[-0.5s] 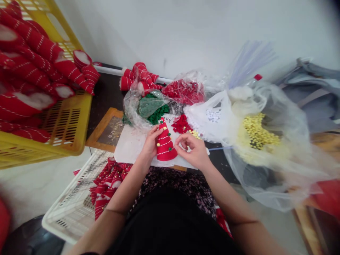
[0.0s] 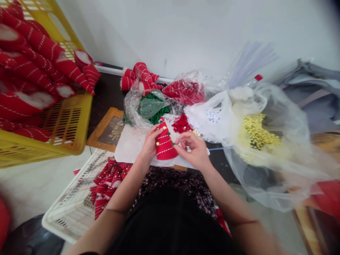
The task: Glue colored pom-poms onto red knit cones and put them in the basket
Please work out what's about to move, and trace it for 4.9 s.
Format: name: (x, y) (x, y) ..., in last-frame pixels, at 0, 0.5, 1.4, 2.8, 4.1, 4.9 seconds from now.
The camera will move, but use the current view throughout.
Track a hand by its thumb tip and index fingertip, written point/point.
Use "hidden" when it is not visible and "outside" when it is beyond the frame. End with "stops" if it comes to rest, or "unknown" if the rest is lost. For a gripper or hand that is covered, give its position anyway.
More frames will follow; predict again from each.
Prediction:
red knit cone with pom-poms: (165, 142) (161, 141) (166, 140) (165, 142) (170, 148) (169, 150)
left hand: (165, 129)/(161, 126) (160, 127)/(156, 126) (164, 126)/(160, 124) (165, 128)/(161, 125) (171, 132)/(170, 127) (173, 134)/(174, 130)
right hand: (176, 145)/(179, 140) (185, 132)/(184, 135) (175, 141)/(176, 138) (187, 132)/(190, 137) (185, 129)/(184, 121) (184, 125)/(181, 118)

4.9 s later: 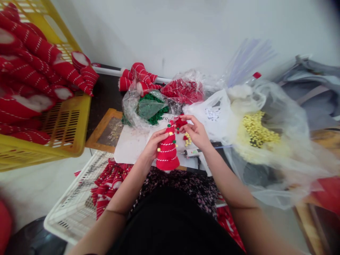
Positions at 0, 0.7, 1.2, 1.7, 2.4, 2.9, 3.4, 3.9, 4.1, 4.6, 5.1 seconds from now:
red knit cone with pom-poms: (168, 150) (167, 149) (162, 147) (165, 145) (165, 144) (165, 143) (165, 143) (166, 143) (167, 144) (169, 146) (165, 146)
small white pom-pom: hidden hidden hidden hidden hidden hidden hidden (214, 113) (177, 140) (171, 144) (164, 145)
left hand: (171, 135)/(173, 130) (171, 135)/(173, 131) (164, 132)/(167, 129) (167, 128)/(167, 129) (166, 128)/(168, 129) (165, 126)/(166, 127) (164, 126)/(166, 127) (165, 127)/(167, 127) (168, 127)/(168, 128) (169, 128)/(170, 128) (163, 129)/(169, 128)
right hand: (182, 125)/(179, 118) (182, 125)/(178, 118) (188, 124)/(182, 120) (176, 133)/(173, 132) (211, 117)/(208, 116) (211, 123)/(209, 121) (216, 120)/(210, 117) (213, 115)/(212, 113) (178, 140)/(178, 140) (176, 141)/(172, 141) (176, 141)/(174, 142)

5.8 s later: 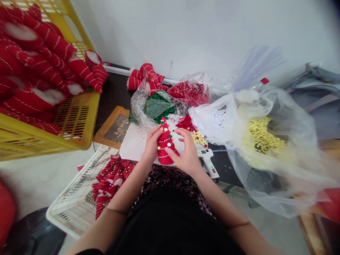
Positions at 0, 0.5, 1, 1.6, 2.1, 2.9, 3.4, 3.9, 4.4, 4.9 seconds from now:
red knit cone with pom-poms: (166, 145) (121, 178) hidden hidden hidden hidden hidden hidden hidden hidden
white plastic bag of white pom-poms: (214, 120) (214, 120) (214, 120) (211, 122) (206, 117) (210, 120) (208, 116) (207, 118) stops
small white pom-pom: (169, 145) (123, 179) hidden hidden hidden hidden hidden hidden hidden hidden
left hand: (164, 128)/(166, 127) (128, 159)/(129, 156) (176, 147)/(179, 145) (201, 115)/(198, 111) (189, 106)/(190, 99) (199, 109)/(200, 112) (199, 102)/(202, 101) (199, 121)/(197, 103) (193, 125)/(196, 106) (199, 109)/(200, 103)
right hand: (167, 148)/(172, 132) (214, 132)/(216, 128) (210, 128)/(210, 124) (223, 116)/(222, 115) (222, 105)/(224, 104) (225, 116)/(220, 111) (228, 109)/(226, 103) (217, 107)/(220, 106) (220, 102)/(222, 103) (219, 103)/(219, 103)

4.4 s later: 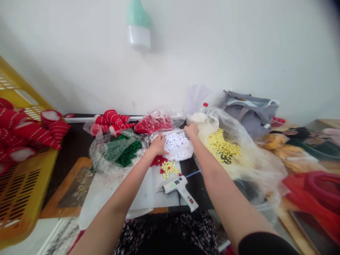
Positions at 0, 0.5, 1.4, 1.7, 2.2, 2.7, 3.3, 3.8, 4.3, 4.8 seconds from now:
plain red knit cone: (39, 135) (39, 135) (36, 138) (34, 139) (96, 188) (96, 188) (96, 186) (125, 189) (145, 184) (145, 176)
white hot glue gun: (180, 188) (180, 188) (180, 188) (180, 188) (180, 188) (180, 188) (178, 185) (194, 178) (192, 184) (184, 188)
left hand: (167, 155)/(165, 136) (165, 141)/(165, 135) unknown
right hand: (184, 127)/(187, 127) (183, 128)/(184, 128) (172, 166)/(165, 166) (182, 173)/(180, 163) (171, 185)/(169, 167) (162, 190)/(163, 178) (182, 195)/(187, 188) (184, 188)/(189, 185) (183, 192)/(181, 188) (175, 197)/(174, 199)

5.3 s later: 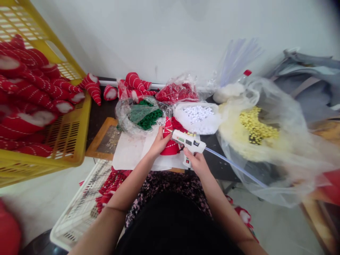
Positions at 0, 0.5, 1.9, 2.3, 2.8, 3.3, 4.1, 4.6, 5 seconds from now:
white hot glue gun: (189, 143) (202, 151) (197, 161) (193, 161) (197, 159) (192, 156) (197, 153) (200, 155) (188, 164)
left hand: (174, 132)/(168, 128) (176, 138)/(170, 129) (170, 132)/(171, 128) (171, 132)/(171, 128) (169, 131)/(170, 129) (170, 132)/(172, 129) (167, 133)/(171, 130) (168, 133)/(171, 129) (177, 135)/(176, 130)
right hand: (183, 148)/(180, 147) (195, 155)/(191, 158) (193, 165)/(193, 172) (190, 165)/(192, 175) (193, 164)/(191, 164) (188, 161)/(187, 161) (194, 155)/(191, 167) (195, 159)/(196, 159) (185, 167)/(185, 168)

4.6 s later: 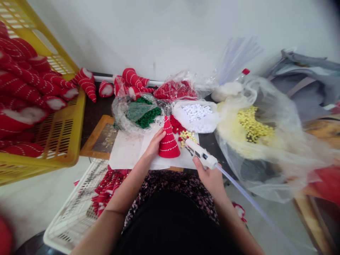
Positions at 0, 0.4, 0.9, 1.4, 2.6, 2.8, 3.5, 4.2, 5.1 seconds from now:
white hot glue gun: (201, 154) (191, 163) (189, 162) (199, 155) (203, 150) (202, 150) (201, 148) (204, 146) (204, 145)
left hand: (167, 131)/(170, 128) (176, 134)/(175, 129) (177, 134)/(176, 131) (174, 136)/(173, 133) (168, 138)/(170, 132) (168, 139)/(171, 132) (171, 142)/(173, 136) stops
right hand: (194, 158)/(195, 158) (185, 166)/(185, 166) (184, 165)/(186, 168) (191, 160)/(192, 161) (197, 151)/(194, 162) (196, 151)/(194, 163) (194, 152)/(193, 160) (195, 149)/(195, 151) (196, 147)/(197, 150)

